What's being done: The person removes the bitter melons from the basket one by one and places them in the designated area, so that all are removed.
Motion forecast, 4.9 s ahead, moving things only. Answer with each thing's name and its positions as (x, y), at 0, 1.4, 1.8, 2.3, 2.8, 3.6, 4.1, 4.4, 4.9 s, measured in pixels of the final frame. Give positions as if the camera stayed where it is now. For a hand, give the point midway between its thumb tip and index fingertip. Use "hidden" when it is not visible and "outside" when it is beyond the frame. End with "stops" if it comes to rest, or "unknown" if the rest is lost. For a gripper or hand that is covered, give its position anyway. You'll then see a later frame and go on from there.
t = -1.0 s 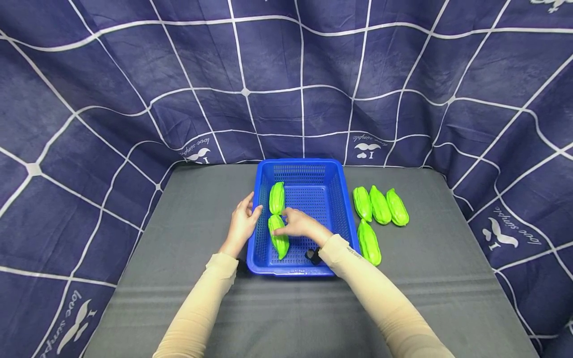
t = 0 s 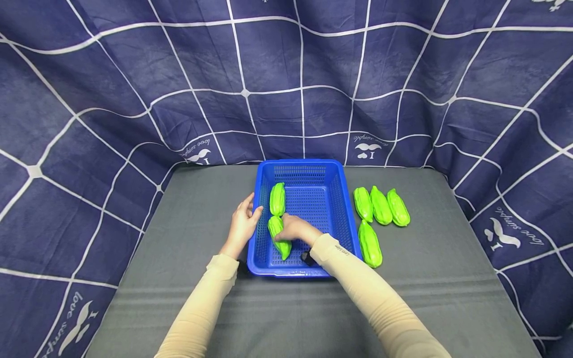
green bitter melon: (279, 238) (313, 198) (345, 191) (373, 199) (385, 222) (388, 245) stops
right hand: (275, 235) (315, 193) (350, 186) (378, 194) (389, 217) (394, 242) (393, 237) (390, 223) (360, 199)

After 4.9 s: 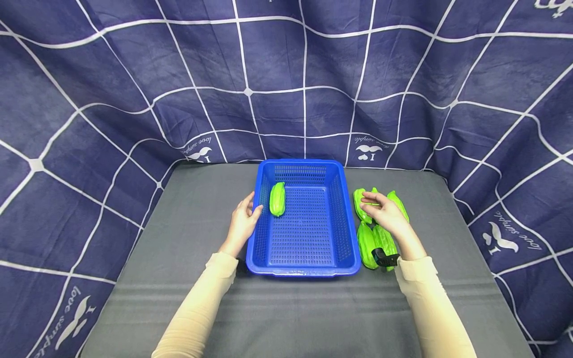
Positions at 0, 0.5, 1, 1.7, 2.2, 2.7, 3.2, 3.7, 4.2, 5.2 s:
green bitter melon: (278, 200) (278, 200) (278, 200) (278, 200) (276, 199) (277, 199) (281, 191) (306, 183) (366, 196) (407, 243)
right hand: (361, 200) (319, 187) (293, 190) (275, 202) (274, 204) (276, 204) (282, 196) (310, 189) (371, 202) (413, 250)

